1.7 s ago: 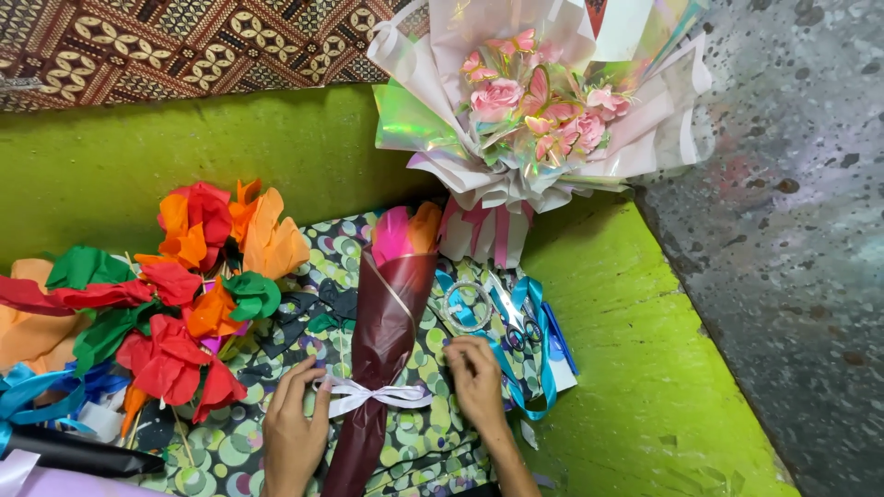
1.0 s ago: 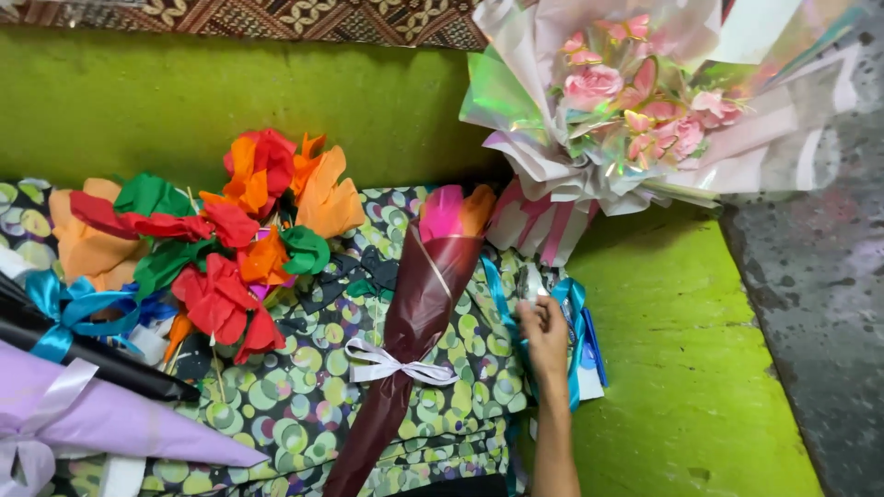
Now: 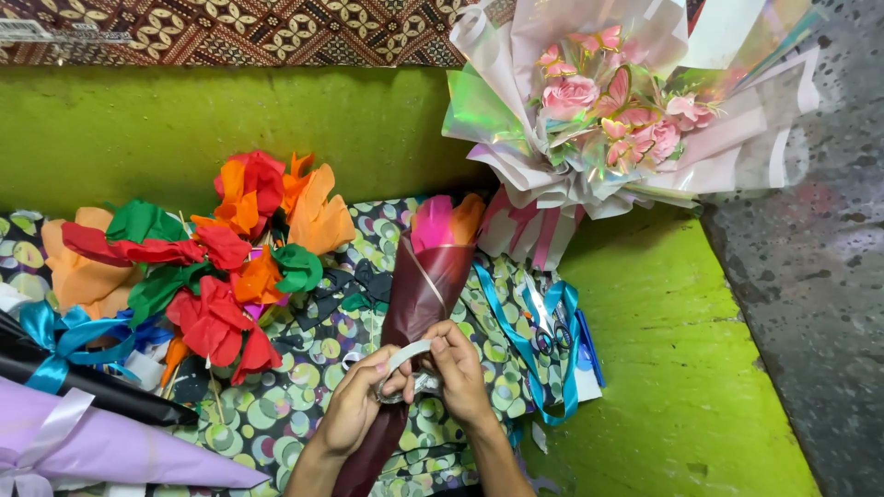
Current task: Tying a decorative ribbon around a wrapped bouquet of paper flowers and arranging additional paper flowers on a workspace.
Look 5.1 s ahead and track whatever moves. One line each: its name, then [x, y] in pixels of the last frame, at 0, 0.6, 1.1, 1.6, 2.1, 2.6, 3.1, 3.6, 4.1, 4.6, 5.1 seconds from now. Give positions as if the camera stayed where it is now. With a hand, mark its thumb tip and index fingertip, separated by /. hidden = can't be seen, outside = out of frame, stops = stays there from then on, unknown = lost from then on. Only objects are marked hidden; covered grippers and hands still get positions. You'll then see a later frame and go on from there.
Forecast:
roll of clear tape: [410, 364] [396, 360] [387, 379] [391, 376] [396, 387] [408, 381] [395, 391] [391, 390] [400, 388] stops
left hand: [388, 363]/[411, 377] [378, 383]/[403, 388] [369, 402]/[399, 406] [368, 393]/[389, 383] [373, 408]/[387, 419] [378, 406]/[386, 383] [374, 397]/[397, 404] [376, 418]/[386, 421] [385, 411]/[406, 415] stops
right hand: [434, 339]/[424, 345] [427, 326]/[413, 329] [398, 329]/[406, 365] [411, 331]/[415, 360] [407, 342]/[417, 367] [430, 331]/[426, 364] [418, 340]/[422, 370] [415, 346]/[413, 374] [420, 340]/[418, 371] [421, 345]/[418, 378] [425, 345]/[425, 379]

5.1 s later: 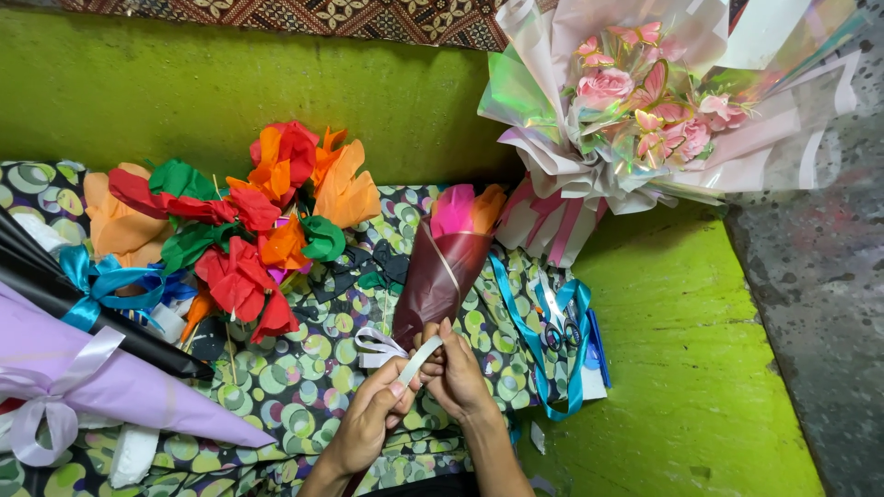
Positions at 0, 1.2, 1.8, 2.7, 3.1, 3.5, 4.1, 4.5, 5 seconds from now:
roll of clear tape: [418, 362] [429, 363] [422, 359] [446, 353] [463, 368] [474, 362] [503, 351] [504, 325] [480, 330]
left hand: [402, 381]/[423, 390] [400, 366]/[411, 349] [388, 362]/[391, 349] [401, 414]/[400, 412] [398, 375]/[401, 381] [432, 359]/[449, 322] [441, 355]/[439, 347] [447, 341]/[448, 334] [422, 323]/[434, 331]
right hand: [441, 321]/[438, 354] [449, 367]/[455, 376] [411, 392]/[430, 385] [432, 395]/[446, 379] [454, 373]/[451, 379] [477, 372]/[474, 380] [490, 359]/[489, 366] [482, 334]/[486, 336] [553, 331]/[559, 326]

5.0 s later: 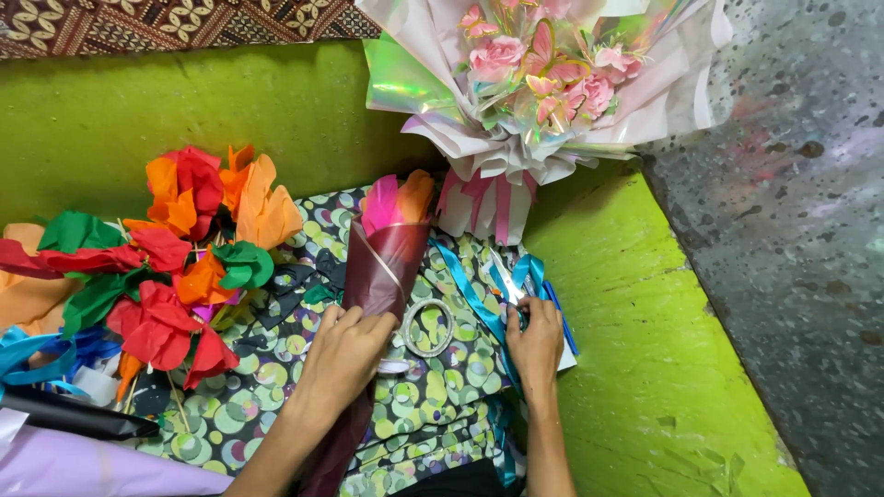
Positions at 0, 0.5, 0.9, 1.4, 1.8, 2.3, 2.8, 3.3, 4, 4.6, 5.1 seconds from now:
roll of clear tape: [428, 329] [411, 328] [403, 325] [401, 322] [403, 320] [458, 322] stops
black-handled scissors: [514, 295] [519, 303] [535, 303] [464, 336] [464, 333] [507, 315] stops
left hand: [367, 334]/[380, 340] [376, 311]/[390, 311] [377, 296]/[388, 300] [380, 293]/[391, 295] [380, 298]/[390, 297] [367, 321]/[376, 313] [362, 362]/[372, 349] [360, 331]/[369, 329] [345, 346]/[366, 326] [352, 335]/[356, 328] [353, 353]/[335, 323]
right hand: [510, 312]/[516, 306] [519, 323]/[527, 320] [531, 320]/[542, 317] [467, 360]/[490, 339] [480, 354]/[492, 342] [514, 331]/[520, 322] [368, 376]/[370, 375] [356, 372]/[372, 363] [357, 369]/[380, 367] stops

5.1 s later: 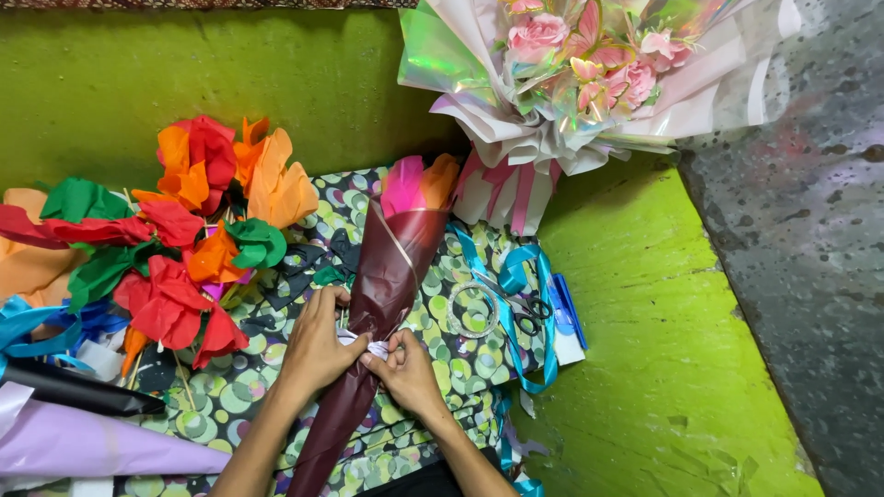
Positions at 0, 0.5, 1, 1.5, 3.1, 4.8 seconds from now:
maroon-wrapped paper flower bouquet: [381, 300] [382, 301] [368, 305] [248, 299] [140, 328] hidden
left hand: [366, 336]/[349, 305] [391, 334]/[347, 286] [371, 356]/[318, 309] [341, 385]/[237, 338] [313, 432]/[266, 351] unknown
right hand: [365, 356]/[388, 355] [363, 361]/[382, 350] [375, 397]/[396, 346] [321, 456]/[322, 414] outside/[310, 386] [330, 382]/[327, 364]

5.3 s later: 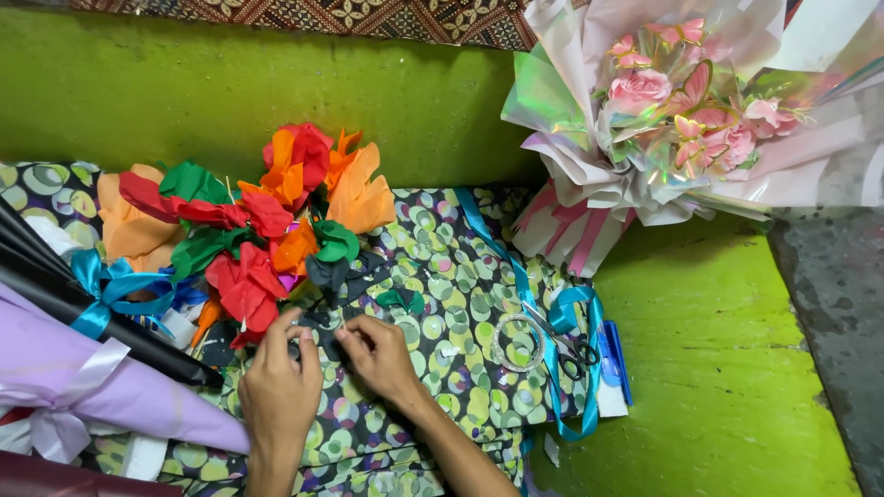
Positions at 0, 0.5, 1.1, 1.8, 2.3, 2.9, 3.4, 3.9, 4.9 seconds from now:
wooden skewer with black paper leaves: [331, 297] [416, 294] [435, 285] [429, 248] stops
bare wooden skewer: hidden [290, 303] [306, 327] [368, 359] [353, 364] [353, 344] [357, 347] stops
green paper flower: [334, 240] [334, 240] [334, 240] [334, 240] [334, 240] [359, 215] [419, 280] [392, 296] [392, 296]
orange and magenta paper flower: [293, 251] [293, 251] [293, 251] [293, 251] [293, 251] [293, 251] [293, 251] [302, 245] [438, 288]
left hand: [306, 340]/[293, 314] [309, 315]/[287, 304] [315, 364]/[306, 368] [372, 367]/[387, 361] [352, 329]/[359, 347] [355, 330]/[359, 350] [358, 329]/[361, 350] stops
right hand: [341, 333]/[341, 340] [409, 324]/[409, 332] [431, 308]/[441, 295] [378, 371]/[370, 370] [387, 347]/[390, 327] [360, 225]/[356, 217] [424, 292]/[422, 269] [313, 269]/[292, 242] [433, 336]/[424, 292]

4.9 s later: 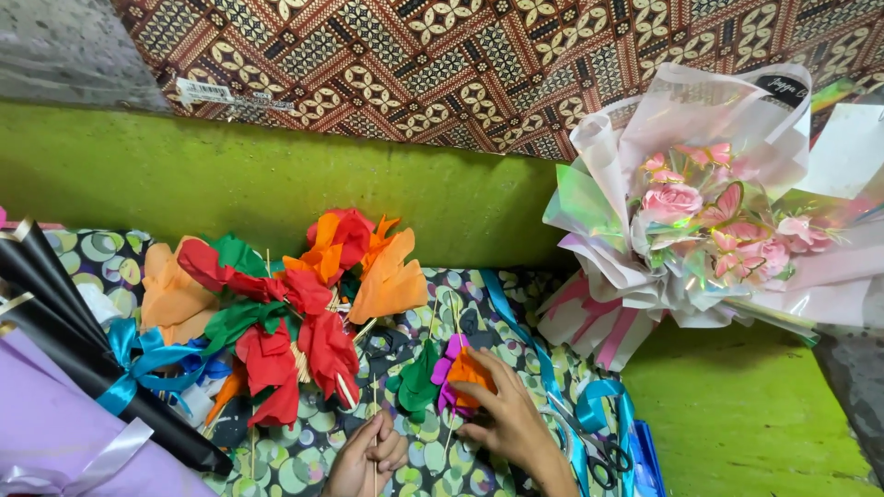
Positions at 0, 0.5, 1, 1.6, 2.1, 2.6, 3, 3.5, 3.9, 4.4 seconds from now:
bare wooden skewer: [376, 439] [374, 441] [373, 438] [372, 446] [374, 448] [375, 455] stops
small orange paper petal: hidden hidden hidden [395, 321] [431, 424] [431, 412] stops
dark green paper leaves: [415, 382] [415, 382] [415, 382] [415, 382] [415, 382] [454, 448] [459, 446] [461, 440] [455, 428] [455, 422]
left hand: [381, 413]/[382, 436] [381, 414]/[383, 436] [380, 414]/[382, 437] [376, 417]/[380, 440] [379, 418]/[381, 442] [381, 417]/[383, 440] [381, 419]/[383, 443] [390, 431]/[396, 453] stops
right hand: [455, 430]/[450, 381] [347, 307]/[346, 302] [338, 287]/[339, 295] [394, 343]/[397, 318] [430, 443]/[433, 408] [450, 453]/[451, 415] [469, 451]/[468, 426] [478, 442]/[478, 424] [469, 455]/[474, 441] [479, 434]/[472, 421]

